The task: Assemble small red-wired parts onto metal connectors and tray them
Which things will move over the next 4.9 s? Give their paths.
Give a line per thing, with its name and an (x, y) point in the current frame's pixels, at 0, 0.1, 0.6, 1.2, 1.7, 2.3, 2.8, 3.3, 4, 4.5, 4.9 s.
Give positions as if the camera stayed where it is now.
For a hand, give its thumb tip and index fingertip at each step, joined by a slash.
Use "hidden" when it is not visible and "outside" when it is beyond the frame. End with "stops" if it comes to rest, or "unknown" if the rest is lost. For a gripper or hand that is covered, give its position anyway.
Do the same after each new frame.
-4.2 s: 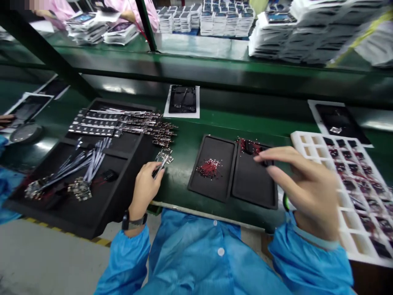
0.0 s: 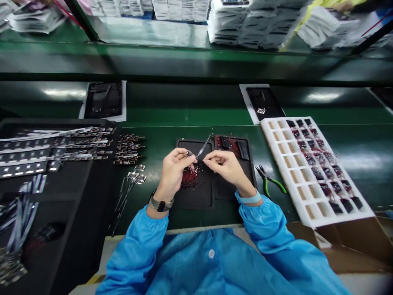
small metal connector board with gray ribbon cable: (194, 157) (194, 156) (198, 160) (197, 160) (198, 161) (198, 162) (197, 162) (197, 162) (166, 149) (170, 151) (170, 151)
left hand: (195, 158)/(187, 154) (195, 158)/(187, 154) (199, 161)/(193, 160) (198, 161)/(191, 160) (199, 162)/(192, 162) (200, 164)/(193, 164) (199, 164)/(191, 164) (198, 164)/(191, 165) (165, 149)/(159, 150) (170, 151)/(166, 150) (170, 152)/(167, 151)
right hand: (204, 162)/(203, 163) (203, 163)/(203, 164) (200, 164)/(201, 167) (199, 165)/(200, 168) (199, 166)/(202, 169) (199, 169)/(201, 171) (198, 168)/(200, 169) (198, 170)/(200, 170) (193, 171)/(195, 168) (191, 172)/(192, 172) (195, 173)/(194, 172)

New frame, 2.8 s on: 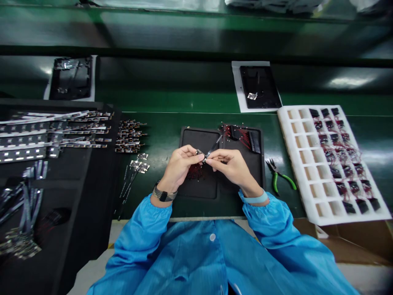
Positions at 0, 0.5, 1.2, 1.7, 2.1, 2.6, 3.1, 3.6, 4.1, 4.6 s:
small metal connector board with gray ribbon cable: (204, 155) (204, 155) (170, 140) (176, 142) (175, 142) (185, 149) (204, 169) (204, 174) (206, 175) (205, 178)
tiny red-wired part with white plug: hidden hidden hidden (195, 164) (199, 165) (209, 169) (207, 170) (206, 174) stops
left hand: (206, 157)/(197, 156) (206, 157)/(197, 158) (169, 140)/(163, 140) (175, 142)/(171, 140) (175, 143)/(172, 141) (188, 151)/(187, 144) (206, 170)/(208, 165) (205, 175)/(205, 172) (205, 177)/(205, 174) (206, 176)/(202, 175)
right hand: (206, 162)/(207, 162) (205, 163)/(207, 163) (199, 163)/(201, 160) (197, 165)/(198, 165) (202, 166)/(201, 166) (210, 171)/(212, 171) (206, 172)/(209, 172) (207, 178)/(208, 178) (207, 180)/(207, 179) (207, 185)/(207, 179)

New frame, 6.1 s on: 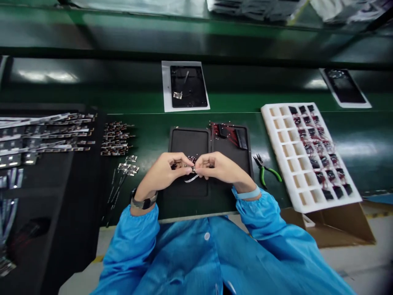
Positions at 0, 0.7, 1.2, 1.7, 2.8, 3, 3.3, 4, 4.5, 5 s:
small metal connector board with gray ribbon cable: (192, 170) (193, 171) (193, 170) (193, 173) (174, 132) (163, 138) (162, 141) stops
small metal connector board with gray ribbon cable: hidden hidden hidden hidden hidden hidden hidden (125, 170) (132, 170) (105, 159)
tiny red-wired component: hidden hidden hidden hidden hidden hidden hidden hidden (227, 129) (213, 144)
left hand: (193, 169)/(193, 168) (192, 170)/(194, 169) (192, 169)/(193, 168) (193, 172)/(192, 171) (176, 132)/(176, 126) (164, 133)/(162, 129) (152, 147)/(150, 143) (129, 171)/(128, 165) (131, 171)/(129, 166) (110, 156)/(96, 142)
right hand: (195, 173)/(196, 172) (194, 174)/(196, 173) (193, 172)/(195, 172) (193, 174)/(195, 175) (227, 132)/(225, 133) (220, 135)/(217, 136) (236, 130)/(235, 127) (222, 133)/(226, 132) (231, 127)/(228, 131) (213, 142)/(215, 144)

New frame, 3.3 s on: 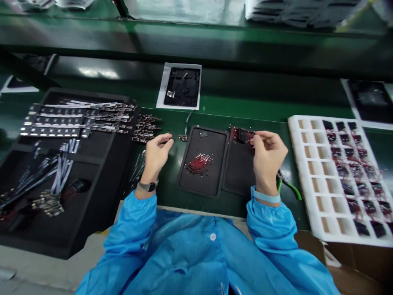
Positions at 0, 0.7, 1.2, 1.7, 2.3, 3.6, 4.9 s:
small metal connector board with gray ribbon cable: hidden (147, 157) (153, 158) (140, 141) (195, 142) (208, 154) (207, 157)
tiny red-wired component: hidden hidden (247, 135) (230, 146) (212, 154) (210, 157) (209, 160)
left hand: (173, 141)/(172, 137) (150, 159)/(149, 153) (152, 159)/(151, 154) (145, 140)/(137, 127) (199, 144)/(195, 138) (208, 153)/(202, 154) (208, 158)/(200, 157)
right hand: (256, 136)/(256, 134) (240, 138)/(244, 138) (251, 133)/(247, 137) (231, 144)/(233, 147) (214, 154)/(215, 157) (210, 157)/(211, 159) (208, 162)/(209, 163)

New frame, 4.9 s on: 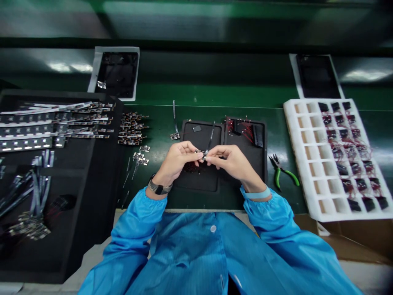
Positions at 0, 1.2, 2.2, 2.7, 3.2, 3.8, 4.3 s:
small metal connector board with gray ribbon cable: (204, 155) (181, 145) (164, 142) (158, 141) (153, 139) (179, 148) (204, 168)
tiny red-wired part with white plug: hidden hidden hidden (205, 155) (222, 145) (216, 156) (206, 168)
left hand: (205, 155)/(196, 154) (180, 146)/(175, 146) (160, 139)/(162, 139) unknown
right hand: (205, 160)/(206, 161) (213, 148)/(212, 147) (193, 158)/(192, 157) (206, 156)/(205, 151) (225, 147)/(221, 145) (218, 157)/(218, 158) (206, 171)/(206, 172)

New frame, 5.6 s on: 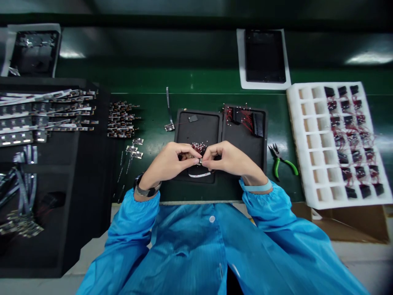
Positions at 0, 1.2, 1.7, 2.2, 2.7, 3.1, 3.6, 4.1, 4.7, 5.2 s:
small metal connector board with gray ribbon cable: (200, 161) (200, 162) (189, 148) (241, 65) (218, 75) stops
tiny red-wired component: hidden hidden hidden hidden hidden hidden hidden (233, 116) (240, 120) (218, 131)
left hand: (199, 160)/(202, 160) (200, 163)/(201, 160) (192, 153)/(194, 144) (270, 47)/(279, 43) (222, 64)/(221, 58) (167, 120)/(166, 112) (169, 132)/(169, 131) (133, 157)/(135, 151) (136, 155)/(140, 150) (141, 155)/(143, 152)
right hand: (203, 166)/(204, 167) (200, 165)/(203, 167) (239, 125)/(236, 124) (264, 112)/(260, 114) (269, 111)/(262, 114) (256, 114)/(255, 112) (241, 124)/(243, 120) (237, 119)/(235, 117) (244, 118)/(243, 119) (226, 135)/(221, 129)

